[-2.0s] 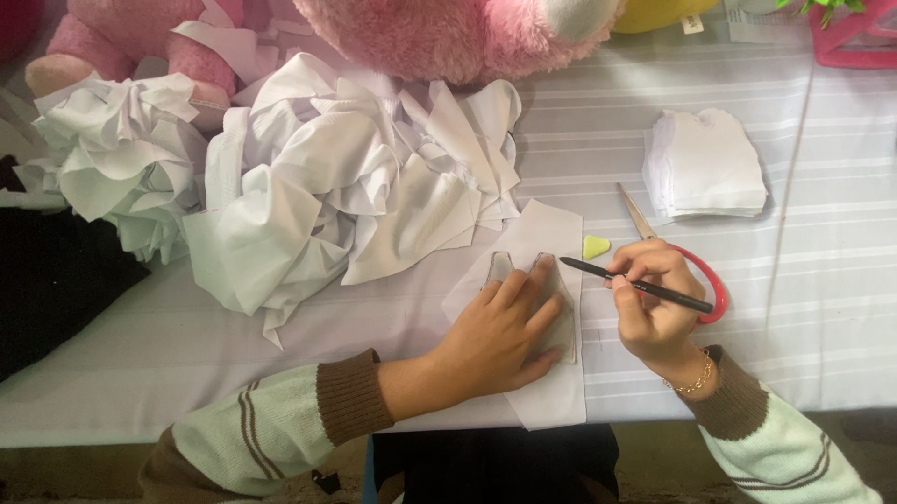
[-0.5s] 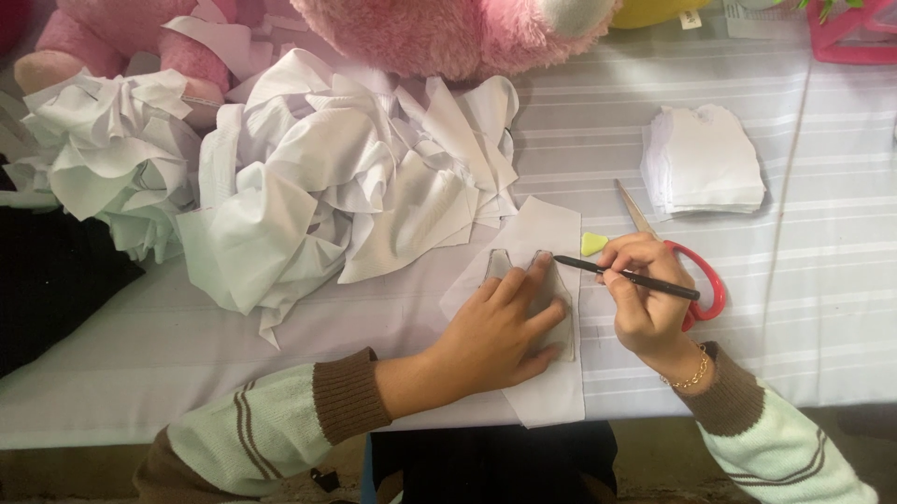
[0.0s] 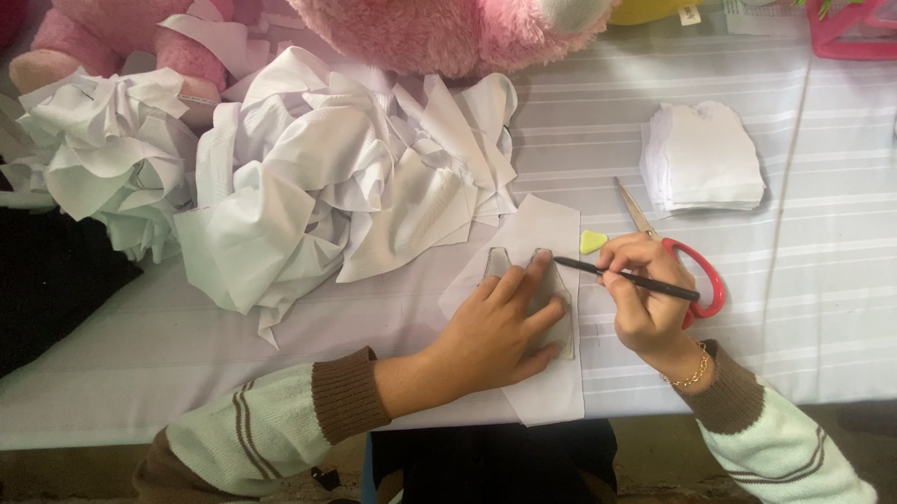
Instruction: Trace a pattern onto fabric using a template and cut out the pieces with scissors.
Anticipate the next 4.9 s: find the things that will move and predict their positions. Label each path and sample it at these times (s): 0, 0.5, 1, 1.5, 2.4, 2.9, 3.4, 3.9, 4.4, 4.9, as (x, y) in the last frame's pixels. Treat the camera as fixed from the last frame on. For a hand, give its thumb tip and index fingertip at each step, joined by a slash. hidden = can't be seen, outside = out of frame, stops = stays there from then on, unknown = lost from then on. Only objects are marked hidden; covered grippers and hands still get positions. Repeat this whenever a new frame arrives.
black pen: (626, 279) (633, 287) (640, 303) (641, 304) (649, 342) (647, 355) (641, 359) (641, 383) (639, 398) (671, 319)
right hand: (609, 264)/(609, 272) (616, 274)/(618, 283) (618, 292)/(621, 300) (621, 292)/(621, 301) (618, 323)/(619, 334) (623, 335)/(620, 351) (618, 344)/(619, 360) (625, 368)/(618, 379) (621, 378)/(616, 386) (653, 304)/(646, 312)

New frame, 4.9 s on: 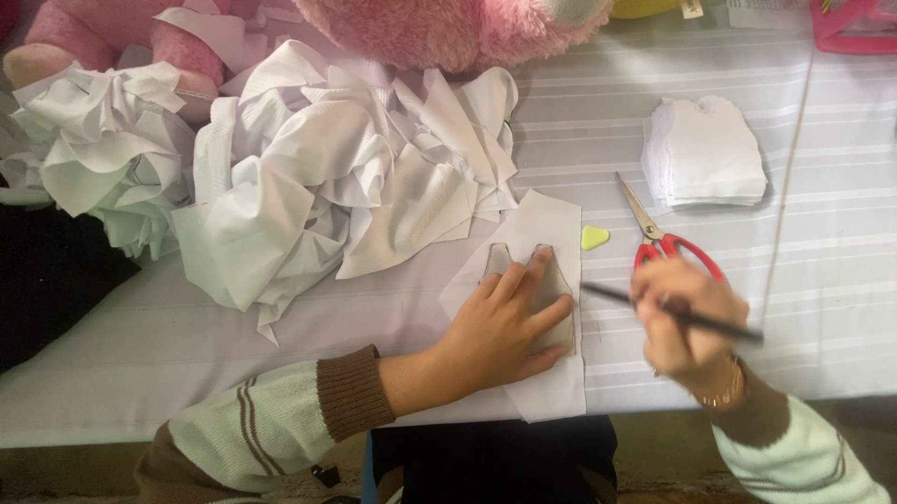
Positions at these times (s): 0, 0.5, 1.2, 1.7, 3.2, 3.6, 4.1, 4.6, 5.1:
black pen: (673, 312) (615, 234) (619, 233) (619, 231) (622, 241) (614, 248) (604, 255) (603, 257) (632, 216)
right hand: (655, 297)/(648, 305) (596, 224)/(598, 230) (601, 224)/(599, 234) (602, 221)/(600, 228) (603, 230)/(602, 238) (594, 238)/(596, 245) (584, 242)/(587, 252) (584, 247)/(581, 255) (627, 212)/(600, 216)

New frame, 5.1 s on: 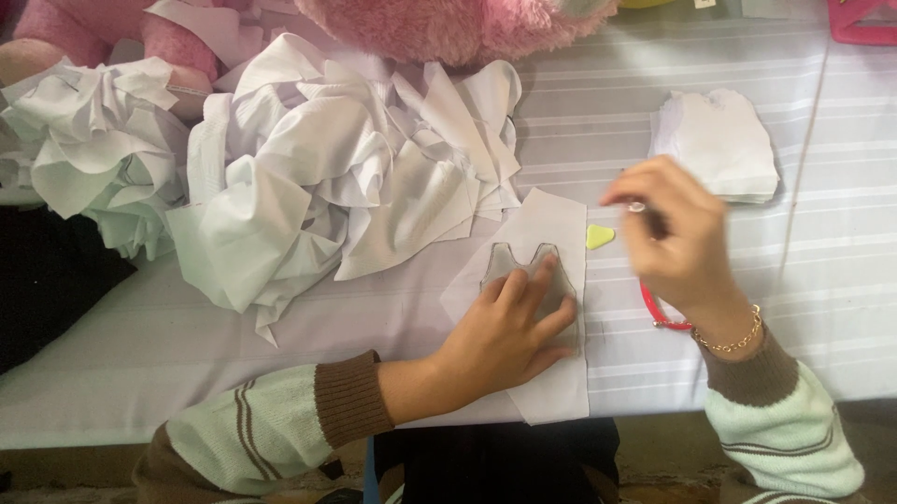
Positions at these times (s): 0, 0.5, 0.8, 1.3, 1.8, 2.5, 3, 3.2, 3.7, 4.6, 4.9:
black pen: (638, 210) (578, 220) (576, 223) (611, 219) (572, 224) (593, 239) (591, 240) (589, 242) stops
left hand: (571, 351)/(562, 304) (549, 330)/(549, 293) (531, 331)/(526, 301) (544, 339)/(519, 303) (510, 304)/(512, 314) (549, 328)/(511, 312) (542, 342)/(527, 294) (543, 346)/(527, 299) (542, 344)/(527, 300) (545, 346)/(544, 283) (545, 346)/(544, 281)
right hand: (633, 206)/(605, 209) (558, 253)/(559, 213) (560, 255)/(560, 216) (581, 194)/(580, 197) (532, 214)/(543, 214) (556, 233)/(557, 243) (549, 229)/(550, 238) (548, 234)/(549, 242) (547, 239)/(549, 250) stops

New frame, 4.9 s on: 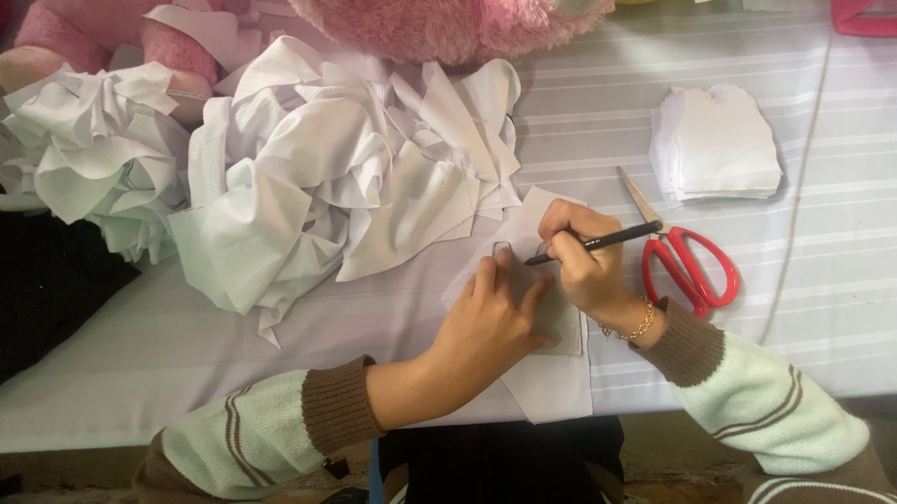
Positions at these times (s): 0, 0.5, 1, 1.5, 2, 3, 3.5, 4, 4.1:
black pen: (593, 244) (599, 234) (589, 241) (584, 238) (573, 231) (572, 228) (571, 229) (581, 225) (580, 226)
right hand: (546, 241)/(547, 250) (553, 234)/(554, 245) (543, 236)/(543, 247) (541, 225)/(541, 238) (530, 223)/(530, 231) (530, 222)/(528, 229) (528, 224)/(525, 230) (538, 219)/(534, 229) (537, 219)/(534, 225)

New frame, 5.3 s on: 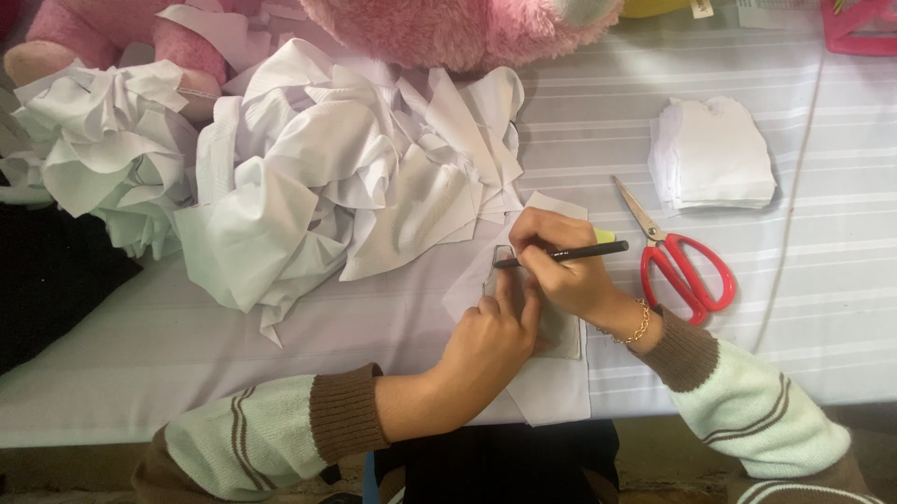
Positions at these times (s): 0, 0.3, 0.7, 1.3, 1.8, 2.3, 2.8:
black pen: (561, 255) (564, 249) (560, 255) (549, 275) (571, 257) (557, 272) (556, 270)
left hand: (537, 335)/(527, 282) (548, 339)/(527, 279) (537, 333)/(526, 285) (503, 320)/(515, 305) (536, 327)/(529, 289) (514, 313)/(522, 296) (574, 325)/(525, 282)
right hand: (532, 250)/(527, 260) (534, 238)/(530, 250) (532, 247)/(527, 259) (518, 270)/(510, 281) (594, 254)/(547, 262) (601, 273)/(552, 283) (597, 272)/(560, 285)

